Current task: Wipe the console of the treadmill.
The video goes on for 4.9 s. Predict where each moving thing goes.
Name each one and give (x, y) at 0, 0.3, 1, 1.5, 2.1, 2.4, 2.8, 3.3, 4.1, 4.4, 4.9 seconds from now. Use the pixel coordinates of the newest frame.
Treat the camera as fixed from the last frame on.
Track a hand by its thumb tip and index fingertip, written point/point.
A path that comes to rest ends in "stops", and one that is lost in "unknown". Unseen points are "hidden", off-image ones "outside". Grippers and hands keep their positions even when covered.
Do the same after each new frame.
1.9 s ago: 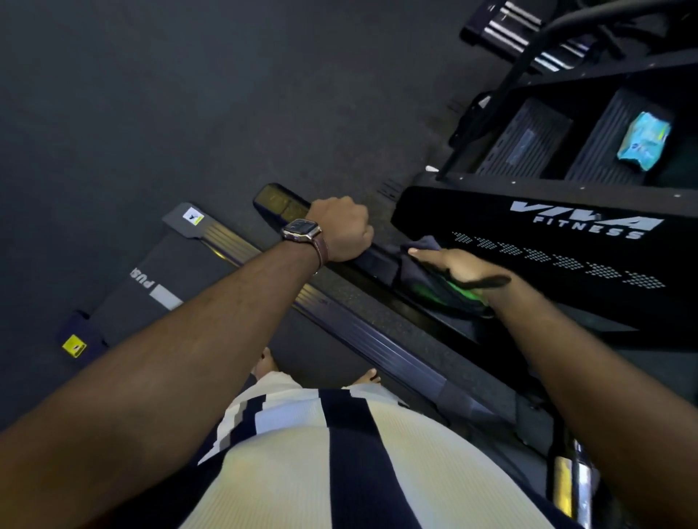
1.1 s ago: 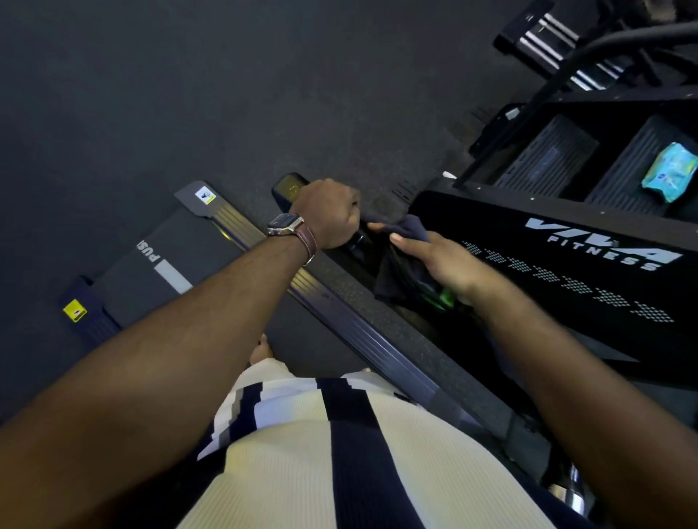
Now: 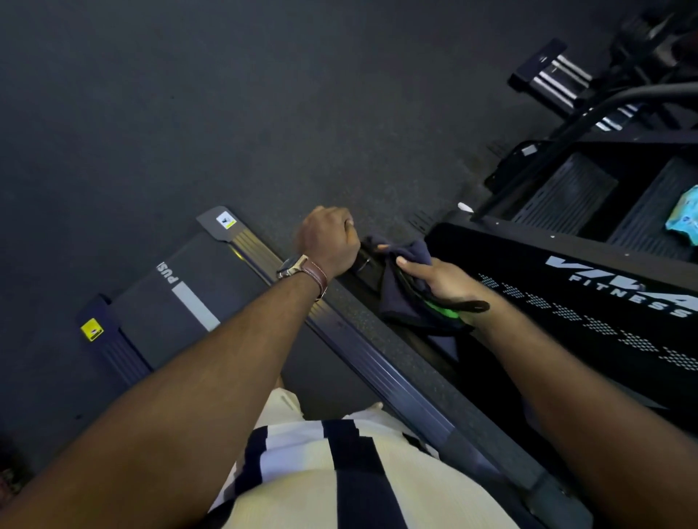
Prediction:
gray and green towel: (414, 290) (412, 287) (372, 255) (351, 235) (338, 231) (344, 251) (380, 278) (373, 270) (353, 298) (355, 310) (370, 329)
left hand: (344, 222)/(346, 228) (338, 216)/(340, 221) (309, 203)/(326, 201) (288, 213)/(319, 219) (272, 234)/(313, 241) (289, 215)/(304, 226) (330, 215)/(343, 224) (336, 226)/(347, 230) (391, 258)/(389, 269) (380, 268)/(375, 271) (383, 274)/(373, 266)
right hand: (387, 253)/(381, 257) (384, 257)/(378, 256) (349, 223)/(345, 226) (314, 219)/(306, 224) (296, 290)/(300, 272) (325, 307)/(333, 282) (357, 302)/(338, 273) (334, 294)/(329, 266) (350, 246)/(379, 298) (364, 283)/(390, 318) (389, 326)/(401, 357)

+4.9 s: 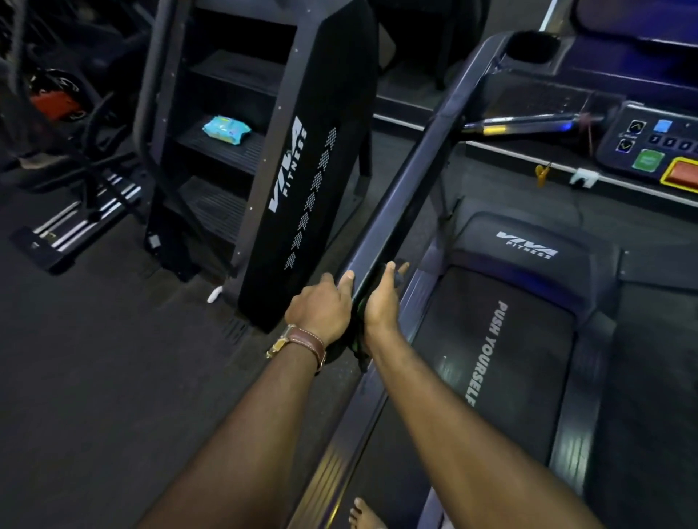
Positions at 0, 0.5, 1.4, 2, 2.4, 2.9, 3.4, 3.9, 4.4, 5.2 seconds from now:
gray and green towel: (395, 286) (397, 255) (422, 212) (431, 204) (424, 192) (442, 178) (431, 177) (439, 174) (493, 103) (527, 46)
left hand: (348, 271)/(335, 294) (367, 242)/(346, 279) (379, 220)/(358, 262) (398, 187)/(374, 227) (408, 167)/(389, 211) (414, 149)/(396, 186) (416, 156)/(400, 181) (420, 134)/(403, 175) (420, 134)/(431, 146) (452, 88)/(449, 117)
right hand: (391, 262)/(409, 256) (397, 233)/(410, 227) (415, 192)/(434, 184) (422, 174)/(438, 176) (443, 152)/(444, 164) (440, 143)/(453, 150) (459, 124)/(453, 150) (437, 140)/(450, 158) (434, 101)/(443, 92) (474, 62)/(479, 45)

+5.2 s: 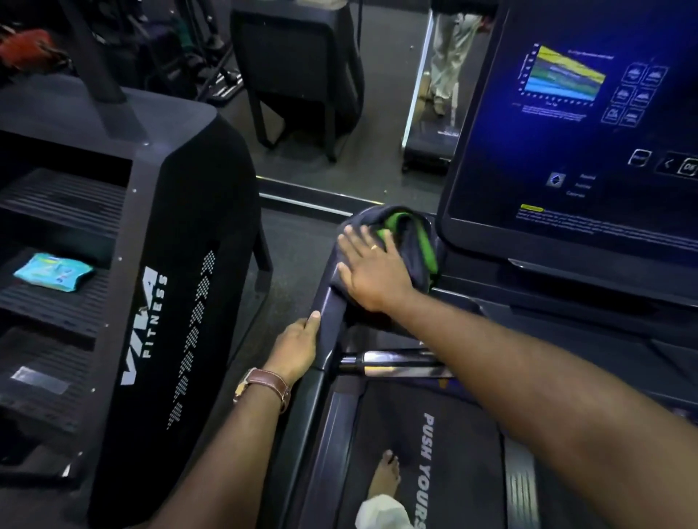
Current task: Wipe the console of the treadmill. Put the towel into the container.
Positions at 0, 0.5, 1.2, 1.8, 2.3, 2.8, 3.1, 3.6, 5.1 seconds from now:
gray and green towel: (397, 247) (402, 237) (418, 241) (409, 223) (408, 218) (420, 224) (416, 215) (409, 215) (197, 329)
left hand: (319, 308)/(324, 325) (328, 276)/(332, 292) (349, 240)/(333, 255) (350, 237)/(335, 252) (347, 241)/(335, 254) (349, 237)/(335, 255) (349, 237)/(333, 255) (347, 237)/(333, 257) (194, 342)/(172, 324)
right hand: (340, 267)/(344, 238) (351, 250)/(360, 221) (388, 265)/(401, 261) (387, 233)/(390, 244) (365, 222)/(364, 211) (386, 231)/(408, 215) (381, 235)/(391, 235) (370, 242)/(374, 239) (149, 310)/(137, 331)

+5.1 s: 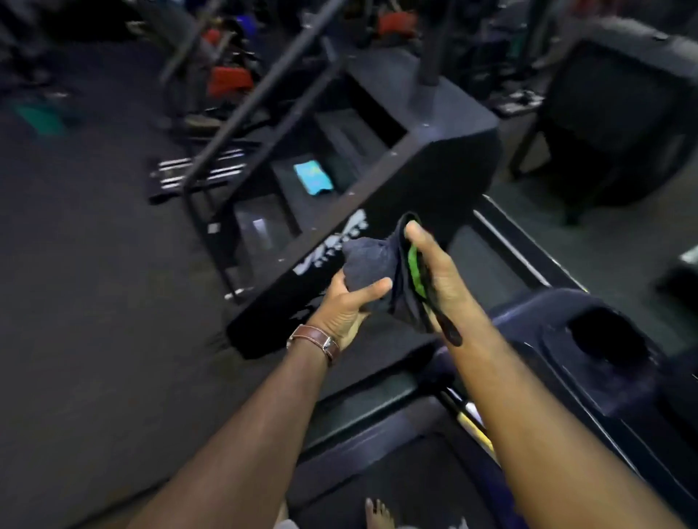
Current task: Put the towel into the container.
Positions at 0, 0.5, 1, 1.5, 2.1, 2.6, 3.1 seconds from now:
gray and green towel: (390, 273) outside hidden hidden hidden hidden hidden
left hand: (385, 279)/(376, 258) outside unknown
right hand: (382, 239)/(362, 246) outside unknown

